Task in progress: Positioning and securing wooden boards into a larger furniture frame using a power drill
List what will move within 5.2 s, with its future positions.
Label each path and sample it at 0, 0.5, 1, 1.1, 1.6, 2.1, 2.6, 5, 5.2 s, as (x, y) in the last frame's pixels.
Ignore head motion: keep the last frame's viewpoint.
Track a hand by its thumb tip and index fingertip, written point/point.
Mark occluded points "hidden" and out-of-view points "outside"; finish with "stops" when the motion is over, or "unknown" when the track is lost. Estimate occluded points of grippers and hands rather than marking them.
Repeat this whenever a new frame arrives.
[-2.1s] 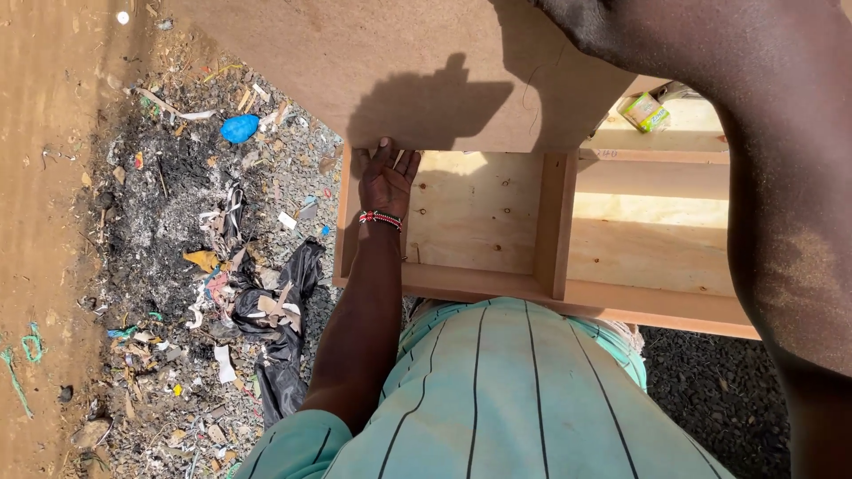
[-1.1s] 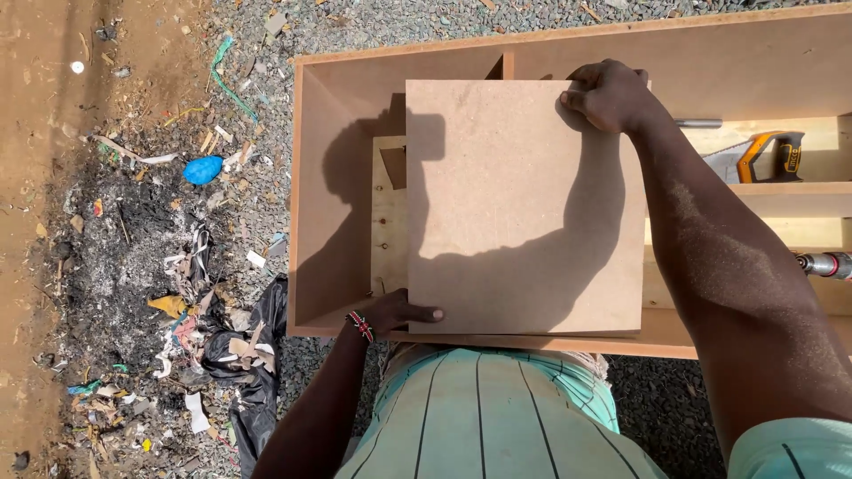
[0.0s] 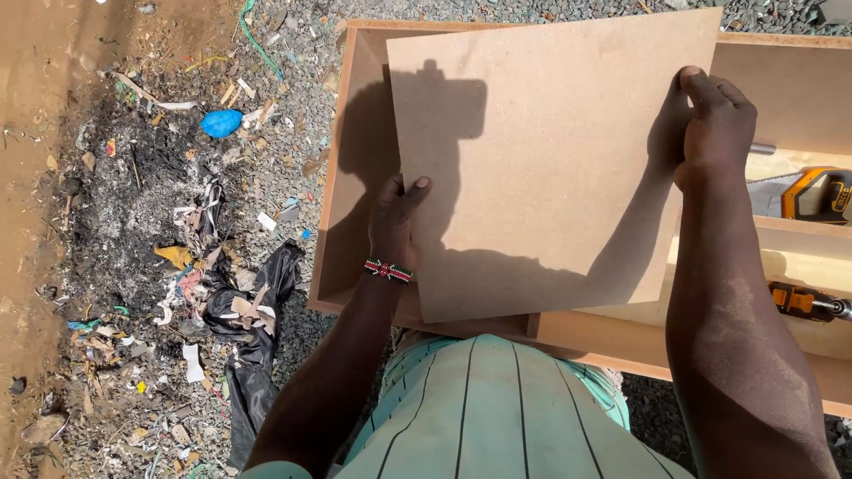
square brown MDF board: (543, 170) (346, 151) (485, 176) (492, 189) (533, 209) (536, 211) (532, 208) outside outside
left hand: (425, 184)/(417, 192) (300, 260)/(283, 295) (446, 213)/(466, 206) (483, 236)/(462, 240) (548, 234)/(518, 245) (549, 237)/(526, 235) (552, 229)/(522, 235) outside outside

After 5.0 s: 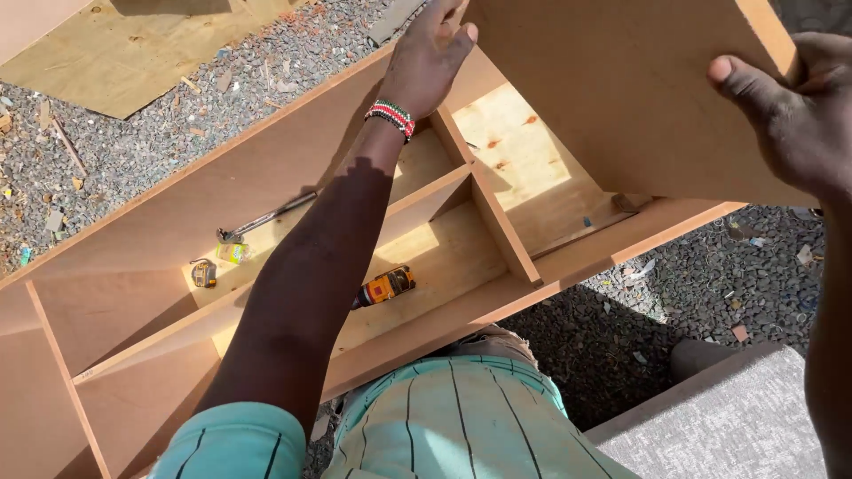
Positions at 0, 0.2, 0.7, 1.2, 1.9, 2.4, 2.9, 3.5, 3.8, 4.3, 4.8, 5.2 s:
square brown MDF board: (639, 80) (578, 107) (498, 163) (492, 175) (494, 173) (495, 172) (495, 169) (540, 139) (591, 109) (603, 127) (592, 97) (592, 82)
left hand: (474, 28)/outside (480, 136)/(457, 122) (481, 167)/(461, 171) (491, 156)/(465, 163) (495, 152)/(469, 163) (493, 154)/(461, 161) (487, 157)/(464, 164) (468, 181)/(462, 165) (466, 179)/(462, 164) (469, 177)/(463, 162) (491, 154)/(469, 120) (487, 150)/(472, 145)
right hand: (712, 58)/(799, 106) (615, 112)/(662, 150) (510, 185)/(527, 209) (506, 188)/(512, 193) (499, 184)/(508, 184) (500, 168)/(504, 176) (491, 174)/(504, 173) (549, 138)/(571, 154) (603, 110)/(614, 136) (603, 120)/(607, 141) (568, 90)/(569, 110) (573, 87)/(566, 101)

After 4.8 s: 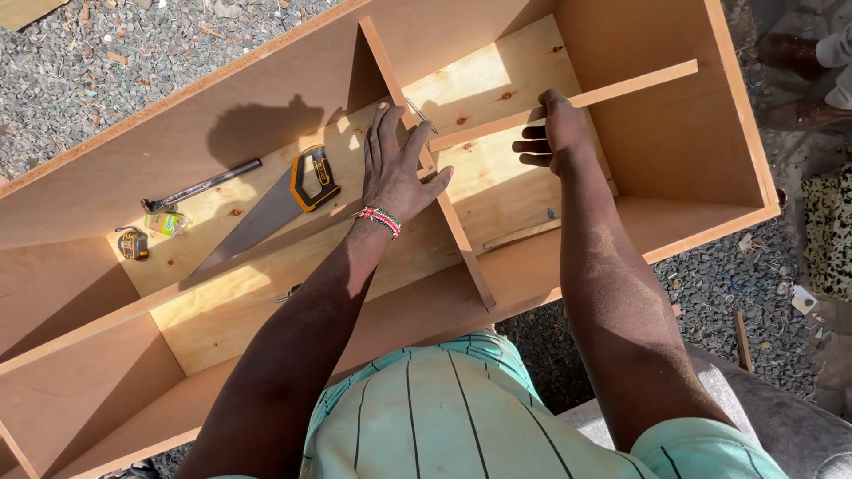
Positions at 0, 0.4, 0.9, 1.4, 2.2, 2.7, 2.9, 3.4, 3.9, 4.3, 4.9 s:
left hand: (448, 168)/(427, 124) (447, 150)/(432, 140) (453, 160)/(432, 157) (448, 158)/(435, 148) (460, 158)/(447, 147) (435, 151)/(440, 159) (443, 153)/(451, 156) (445, 153)/(450, 158) (444, 153)/(451, 156) (443, 154)/(452, 156) (439, 156)/(439, 163)
right hand: (541, 96)/(540, 113) (545, 98)/(536, 114) (542, 95)/(528, 106) (540, 95)/(536, 100) (555, 97)/(540, 88) (558, 97)/(545, 86) (560, 99)/(549, 87) (561, 100)/(552, 88) (561, 100)/(549, 87) (557, 99)/(548, 87) (549, 100)/(543, 97)

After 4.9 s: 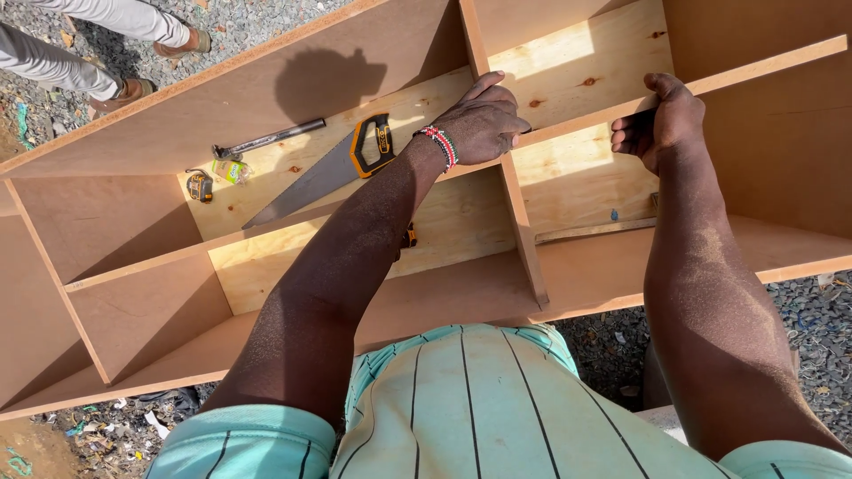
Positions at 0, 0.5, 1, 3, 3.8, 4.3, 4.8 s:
square brown MDF board: (676, 92) (679, 93) (668, 92) (259, 223) (34, 287) stops
left hand: (515, 137)/(513, 144) (518, 137)/(514, 82) (513, 135)/(487, 111) (104, 257)/(163, 202) outside outside/(19, 301) (4, 319)/(11, 314)
right hand: (652, 89)/(644, 85) (649, 86)/(634, 112) (645, 82)/(627, 109) (329, 329)/(329, 292) (110, 309)/(146, 311) (53, 346)/(99, 303) (83, 362)/(112, 332)

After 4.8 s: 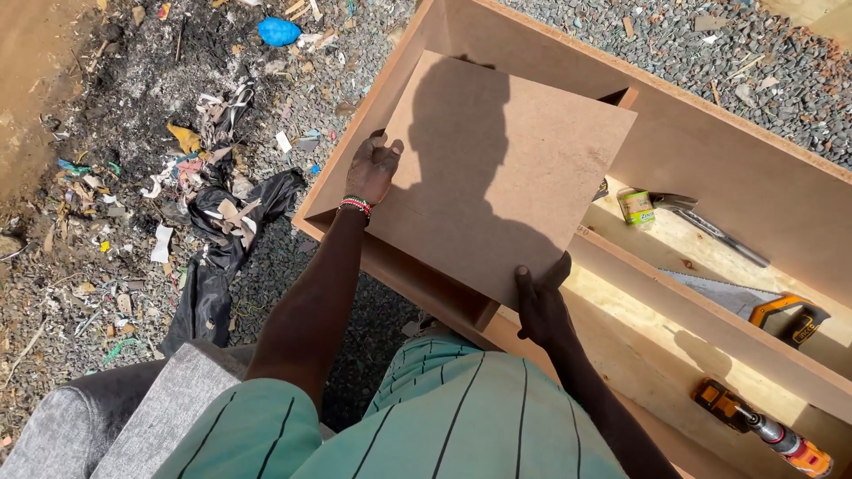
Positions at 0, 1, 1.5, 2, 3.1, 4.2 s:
square brown MDF board: (495, 180) (490, 176) (487, 156) (486, 163) (487, 156) (481, 166)
left hand: (401, 151)/(389, 144) (406, 216)/(399, 232) (403, 199)/(391, 204) (369, 183)/(380, 187) (365, 182)/(370, 197) (373, 194)/(370, 188)
right hand: (497, 296)/(526, 286) (510, 266)/(551, 254) (496, 273)/(530, 244) (496, 255)/(517, 267) (546, 242)/(559, 239) (537, 234)/(538, 252)

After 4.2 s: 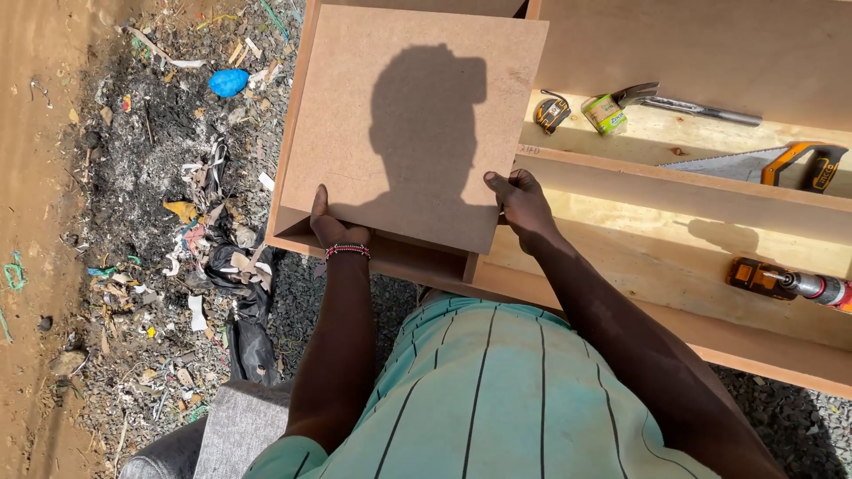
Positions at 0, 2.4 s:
square brown MDF board: (413, 126) outside
left hand: (324, 190)/(325, 187) outside
right hand: (488, 172)/(498, 189) outside

